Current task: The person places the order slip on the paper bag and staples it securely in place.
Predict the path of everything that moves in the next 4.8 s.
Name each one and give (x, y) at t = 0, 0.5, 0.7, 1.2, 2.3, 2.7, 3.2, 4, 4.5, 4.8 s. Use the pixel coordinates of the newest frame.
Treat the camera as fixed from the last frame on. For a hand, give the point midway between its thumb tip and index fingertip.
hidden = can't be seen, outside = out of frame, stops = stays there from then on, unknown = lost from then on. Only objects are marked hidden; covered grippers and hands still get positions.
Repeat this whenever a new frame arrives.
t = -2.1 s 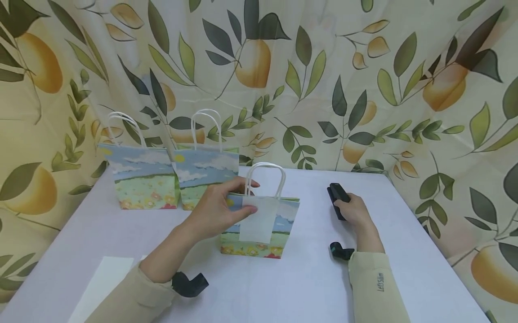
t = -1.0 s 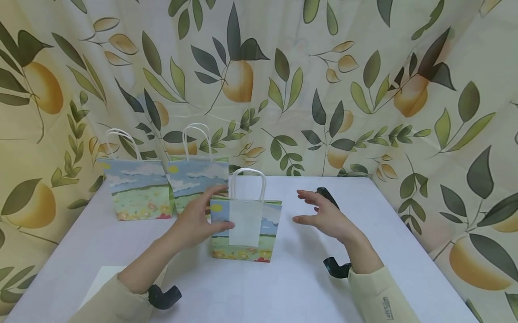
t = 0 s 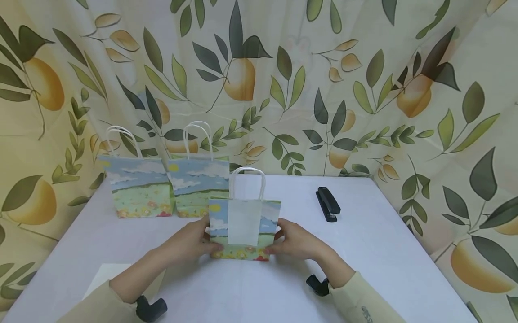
landscape-print paper bag with stapled slip: (244, 230) (254, 221) (261, 214) (272, 201) (277, 183) (278, 182) (281, 178) stops
left hand: (233, 235) (237, 223) (243, 217) (254, 202) (262, 195) (264, 193) (269, 191) (268, 203) (247, 216) (217, 211)
right hand: (274, 240) (283, 229) (288, 224) (298, 212) (299, 193) (299, 191) (300, 190) (308, 192) (310, 196) (289, 200)

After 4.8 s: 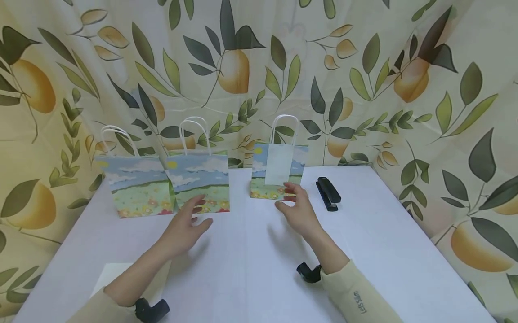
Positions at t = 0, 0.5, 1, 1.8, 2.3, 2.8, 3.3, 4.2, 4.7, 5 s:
landscape-print paper bag: (199, 183) (199, 183) (199, 183) (226, 199) (246, 207) (251, 210) stops
left hand: (218, 207) (185, 197) (187, 191) (207, 201) (227, 213) (232, 216) (232, 195) stops
right hand: (289, 193) (246, 197) (237, 195) (256, 202) (275, 205) (281, 211) (285, 196) (278, 191) stops

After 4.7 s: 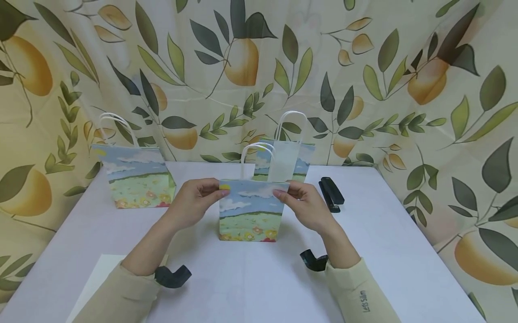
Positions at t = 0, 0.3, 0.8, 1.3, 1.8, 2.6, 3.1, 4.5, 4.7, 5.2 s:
white paper order slip: (153, 282) (153, 282) (153, 282) (153, 282) (153, 282) (150, 283) (177, 251) (239, 209) (245, 208) (255, 203)
left hand: (236, 195) (236, 192) (214, 203) (181, 247) (162, 265) (166, 261) (185, 237) (240, 188) (248, 185) (259, 182)

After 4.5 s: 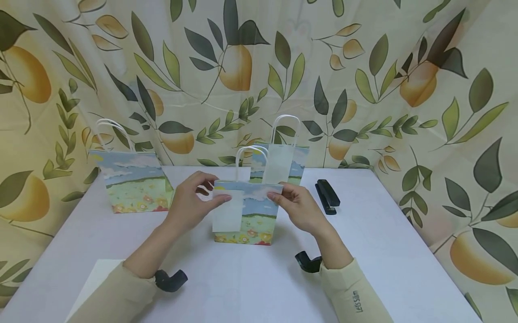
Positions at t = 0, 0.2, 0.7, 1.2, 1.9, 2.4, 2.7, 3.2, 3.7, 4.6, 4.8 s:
white paper order slip: (228, 210) (234, 209) (244, 205) stops
left hand: (235, 190) (243, 188) (253, 185) (252, 187) (251, 193) (250, 195) (250, 195) (248, 197) (244, 197) (250, 194) (251, 193)
right hand: (276, 192) (276, 192) (276, 192) (270, 190) (271, 190) (272, 191) (272, 191) (272, 191) (287, 184) (340, 183) (343, 188)

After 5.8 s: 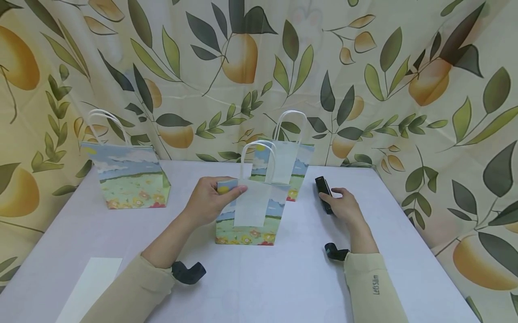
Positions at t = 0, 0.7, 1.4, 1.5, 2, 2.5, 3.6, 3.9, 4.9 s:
black stapler: (325, 195) (327, 185) (328, 168) (328, 167) (322, 167) (303, 178) (266, 171) (262, 170) (261, 171)
left hand: (252, 195) (253, 193) (255, 192) (255, 192) (254, 194) (255, 193) (253, 195) (255, 191) (262, 189)
right hand: (338, 191) (340, 181) (340, 168) (338, 167) (326, 169) (303, 184) (276, 168) (274, 169) (272, 171)

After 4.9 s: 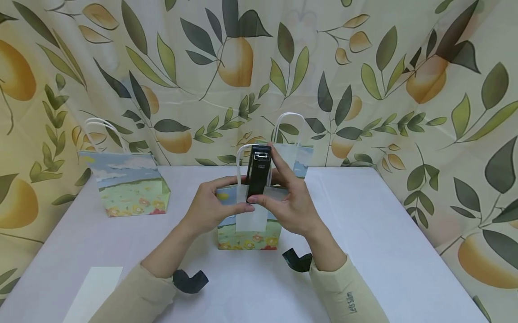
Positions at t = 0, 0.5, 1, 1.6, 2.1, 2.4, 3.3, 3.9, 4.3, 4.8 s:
black stapler: (258, 174) (258, 174) (259, 174) (258, 173) (258, 173) (258, 173) (258, 172) (262, 174) (277, 167) (306, 153)
right hand: (270, 173) (270, 173) (270, 173) (270, 174) (269, 174) (269, 174) (269, 173) (274, 171) (279, 172) (306, 154)

